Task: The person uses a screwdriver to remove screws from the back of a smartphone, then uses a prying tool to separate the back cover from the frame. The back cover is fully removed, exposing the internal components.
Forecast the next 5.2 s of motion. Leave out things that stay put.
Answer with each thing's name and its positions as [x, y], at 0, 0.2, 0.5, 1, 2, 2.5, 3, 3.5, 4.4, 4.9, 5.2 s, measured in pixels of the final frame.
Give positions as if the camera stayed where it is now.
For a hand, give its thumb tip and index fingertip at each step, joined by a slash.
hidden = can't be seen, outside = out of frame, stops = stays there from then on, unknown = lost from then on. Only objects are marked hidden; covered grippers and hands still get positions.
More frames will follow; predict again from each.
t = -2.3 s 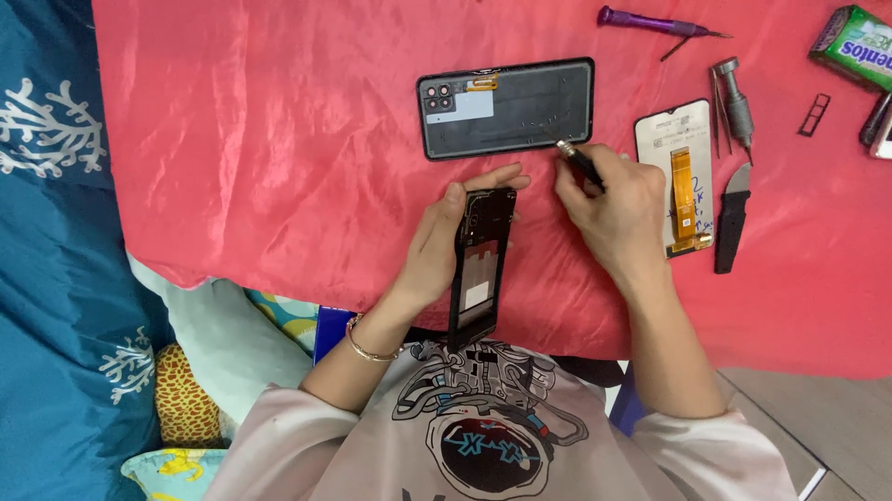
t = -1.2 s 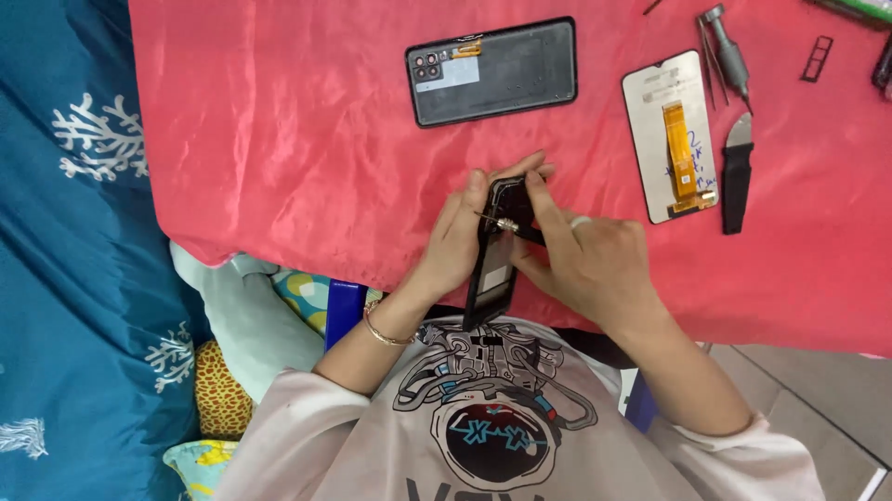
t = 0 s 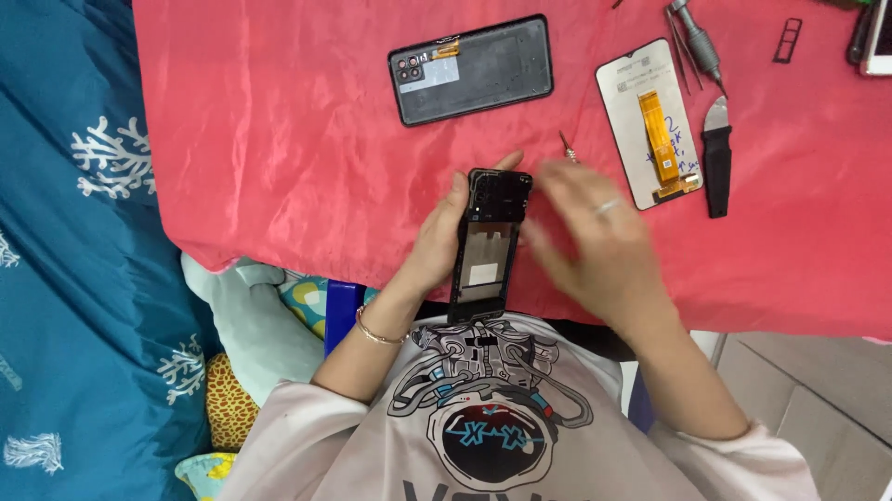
opened smartphone frame: [488, 248] [487, 253] [488, 237] [478, 201] [481, 206] [477, 193] [439, 180] [424, 176] [429, 180] [429, 190] [428, 190]
black precision screwdriver: [571, 154] [571, 154] [571, 154] [571, 154] [571, 154] [571, 154] [574, 178] [525, 218] [523, 219] stops
black motherboard cover plate: [500, 196] [502, 203] [532, 200] [624, 195] [626, 197] [629, 191] stops
small black speaker cover: [477, 310] [480, 314] [485, 299] [487, 269] [484, 277] [483, 258] [481, 239] [470, 213] stops
left hand: [493, 156]/[517, 162] [506, 174]/[526, 173] [490, 148]/[493, 152] [429, 130]/[483, 107] [439, 138]/[497, 114] [433, 135]/[476, 110] [362, 156]/[424, 99] [363, 197]/[402, 110] [378, 207]/[394, 122] [384, 220]/[394, 140] [382, 214]/[393, 136]
right hand: [527, 219]/[533, 176] [502, 225]/[505, 182] [526, 225]/[534, 176] [609, 217]/[629, 185] [505, 287]/[517, 271] [650, 196]/[658, 185] [588, 186]/[609, 185] [539, 244]/[542, 219] [534, 237]/[533, 231] [527, 239]/[532, 235] [528, 235]/[525, 223]

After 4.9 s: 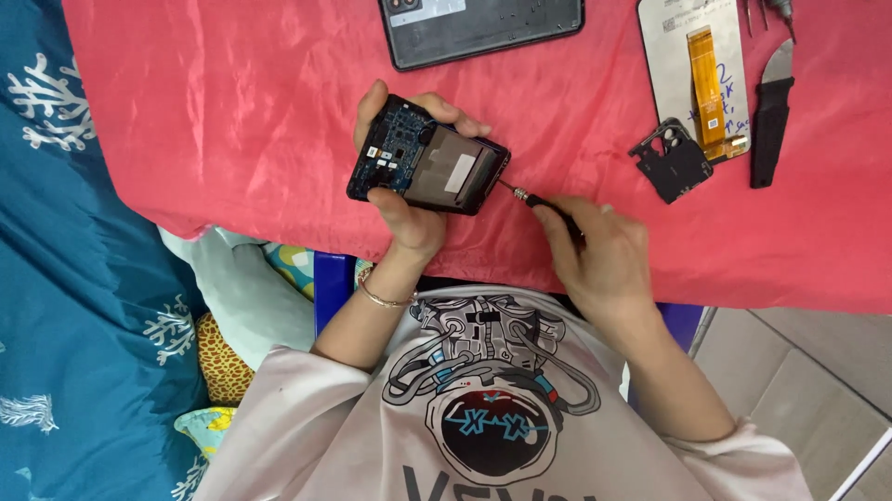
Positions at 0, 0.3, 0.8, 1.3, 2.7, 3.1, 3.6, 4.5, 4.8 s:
opened smartphone frame: [429, 157] [428, 156] [425, 154] [425, 154] [476, 106] [458, 125] [439, 145] [381, 138] [396, 141]
black precision screwdriver: [545, 207] [552, 207] [556, 205] [557, 205] [625, 161] [594, 138] stops
small black speaker cover: [486, 182] [486, 185] [484, 183] [484, 183] [540, 125] [533, 140] [509, 150] [454, 178] [462, 199]
left hand: [373, 195]/[383, 90] [371, 188]/[382, 84] [371, 188]/[380, 82] [376, 186]/[384, 82] [424, 155]/[426, 16] [395, 179]/[390, 34] [361, 201]/[361, 54] [294, 144]/[309, 40] [292, 119]/[339, 26]
right hand: [542, 211]/[547, 206] [546, 209]/[542, 194] [536, 211]/[548, 188] [537, 211]/[546, 186] [617, 158]/[619, 145] [547, 145]/[549, 142] [509, 156]/[517, 153] [597, 6]/[588, 7] [677, 173]/[703, 134]

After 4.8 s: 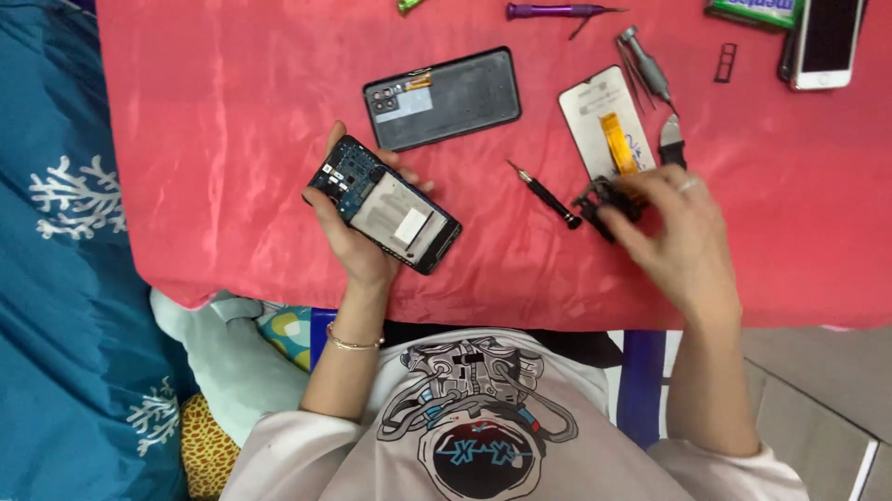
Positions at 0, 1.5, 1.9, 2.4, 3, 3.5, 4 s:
opened smartphone frame: [383, 205] [442, 230] [463, 244] [491, 222] [476, 217] [489, 212] [466, 207]
black motherboard cover plate: [609, 207] [568, 153] stops
small black speaker cover: [439, 246] [481, 288] [497, 309] [507, 293] [494, 288] [496, 281] [504, 276]
left hand: [303, 193]/[338, 126] [365, 195]/[427, 136] [383, 201]/[449, 144] [482, 253]/[480, 207] [476, 267]/[478, 221] [476, 258]/[480, 219] [464, 254]/[463, 207]
right hand: [605, 215]/[618, 184] [541, 242]/[545, 203] [508, 273]/[507, 244] [539, 271]/[540, 239] [511, 285]/[517, 265] [505, 284]/[508, 274] [532, 290]/[556, 270]

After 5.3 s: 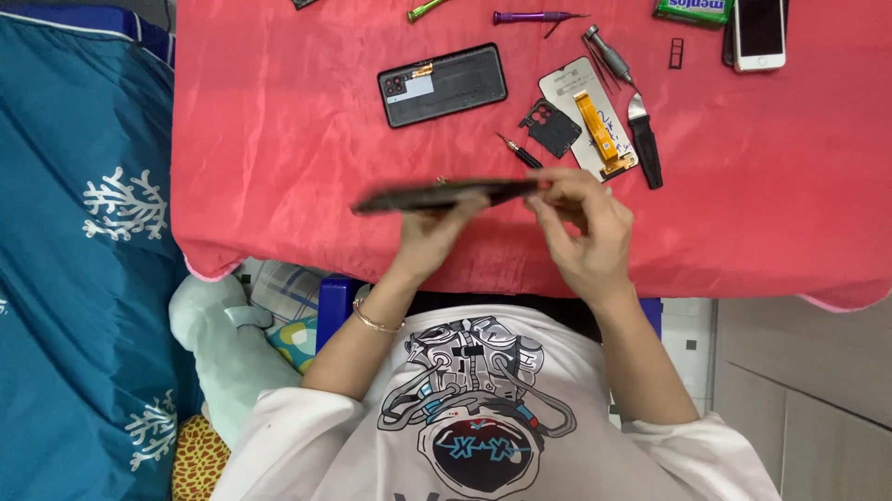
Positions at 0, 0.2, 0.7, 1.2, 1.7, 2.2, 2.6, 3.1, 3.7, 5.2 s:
opened smartphone frame: [449, 195] [373, 132] [354, 118] [401, 121] [429, 143] [437, 147] [440, 150] [442, 149] [440, 147] [439, 82]
black-handled prying knife: [645, 141] [645, 141] [636, 118] [642, 145] [532, 255] [534, 258] [533, 258] [532, 254] [538, 249] [529, 180]
small black speaker cover: [452, 167] [446, 164] [427, 157] [439, 217] [446, 235] [447, 235] [449, 238] [450, 233] [449, 230] [467, 140]
left hand: [480, 206]/[481, 194] [415, 152]/[424, 141] [399, 139]/[420, 136] [438, 192]/[443, 186] [447, 211]/[458, 205] [449, 209]/[453, 210] [452, 211]/[457, 209] [455, 206]/[459, 207] [454, 204]/[459, 203] [464, 116]/[470, 132]
right hand: [534, 196]/[545, 196] [567, 156]/[571, 145] [615, 128]/[635, 117] [647, 151]/[635, 161] [534, 253]/[522, 233] [536, 249]/[523, 232] [537, 245]/[522, 229] [534, 246]/[521, 227] [539, 241]/[527, 222] [530, 170]/[521, 159]

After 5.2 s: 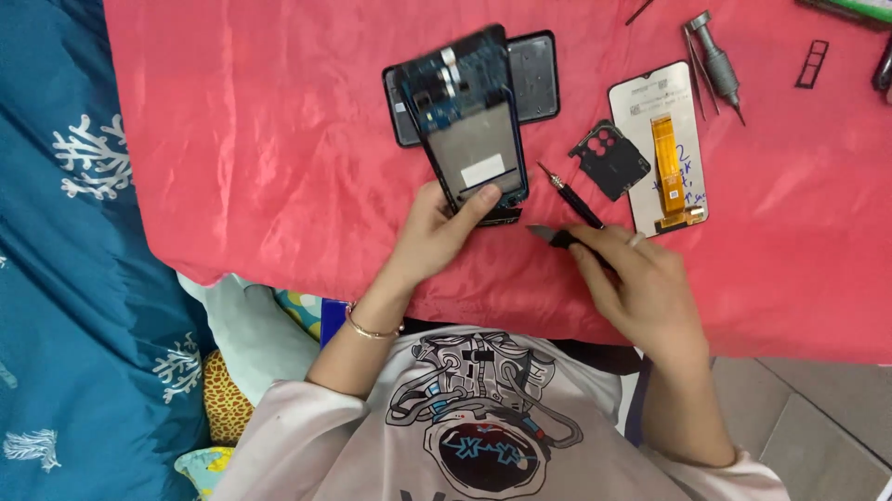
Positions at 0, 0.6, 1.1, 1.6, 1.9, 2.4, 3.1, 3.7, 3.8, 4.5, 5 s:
opened smartphone frame: [466, 125] [463, 137] [436, 121] [475, 160] [479, 161] [476, 177] [464, 159] [455, 179] [454, 180] [484, 181] [551, 177]
display panel with orange ribbon cable: [659, 149] [659, 149] [659, 149] [649, 159] [676, 161] [708, 186] [615, 226] [623, 201] [621, 205] [625, 205] [613, 178]
left hand: [496, 180]/[502, 197] [513, 176]/[548, 150] [457, 182]/[459, 155] [491, 209]/[447, 127] [484, 214]/[438, 129] [405, 201]/[511, 197] [457, 234]/[518, 143] [467, 274]/[525, 182] [468, 274]/[524, 186] [510, 298]/[522, 212] [575, 295]/[527, 141]
right hand: [575, 250]/[565, 234] [511, 220]/[522, 194] [631, 207]/[646, 183] [636, 211]/[702, 163] [663, 206]/[677, 216] [694, 249]/[671, 201] [554, 284]/[625, 183] [557, 261]/[590, 204] [558, 264]/[600, 192] [562, 267]/[634, 177] [617, 267]/[557, 228]

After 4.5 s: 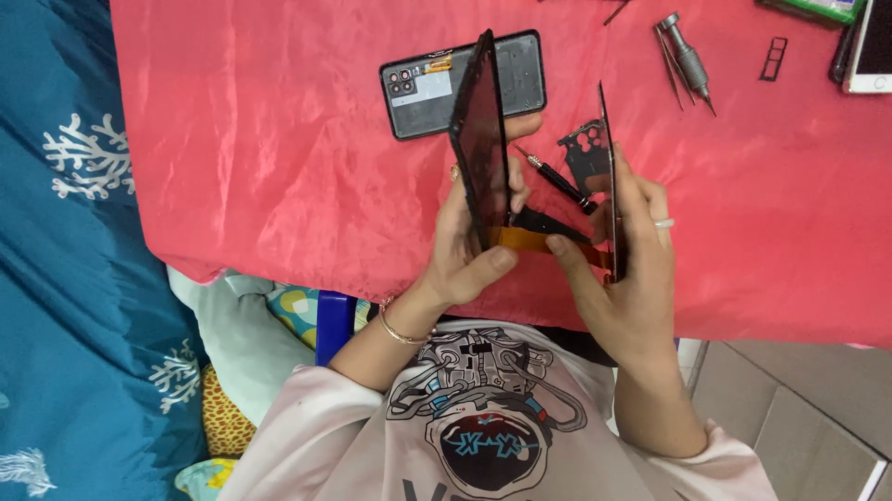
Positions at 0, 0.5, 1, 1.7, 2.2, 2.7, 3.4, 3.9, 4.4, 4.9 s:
opened smartphone frame: [482, 146] [543, 145] [552, 153] [567, 152] [577, 168] [577, 166] [577, 170] [576, 178] [607, 184] [609, 187]
display panel with orange ribbon cable: [610, 184] [598, 159] [598, 169] [592, 164] [606, 174] [604, 183] [594, 190] [604, 196] [643, 210] [643, 213]
left hand: [509, 253]/[517, 178] [568, 253]/[520, 113] [573, 266]/[539, 105] [578, 240]/[558, 136] [547, 262]/[576, 189] [508, 232]/[514, 212] [524, 248]/[525, 234] [520, 256]/[514, 248] [535, 275]/[533, 259] [545, 266]/[541, 249]
right hand: [555, 237]/[617, 147] [605, 226]/[549, 200] [578, 243]/[566, 167] [570, 195]/[598, 137] [567, 204]/[569, 150] [564, 200]/[572, 144] [542, 205]/[588, 136] [546, 214]/[617, 143] [584, 227]/[617, 142] [586, 236]/[611, 153]

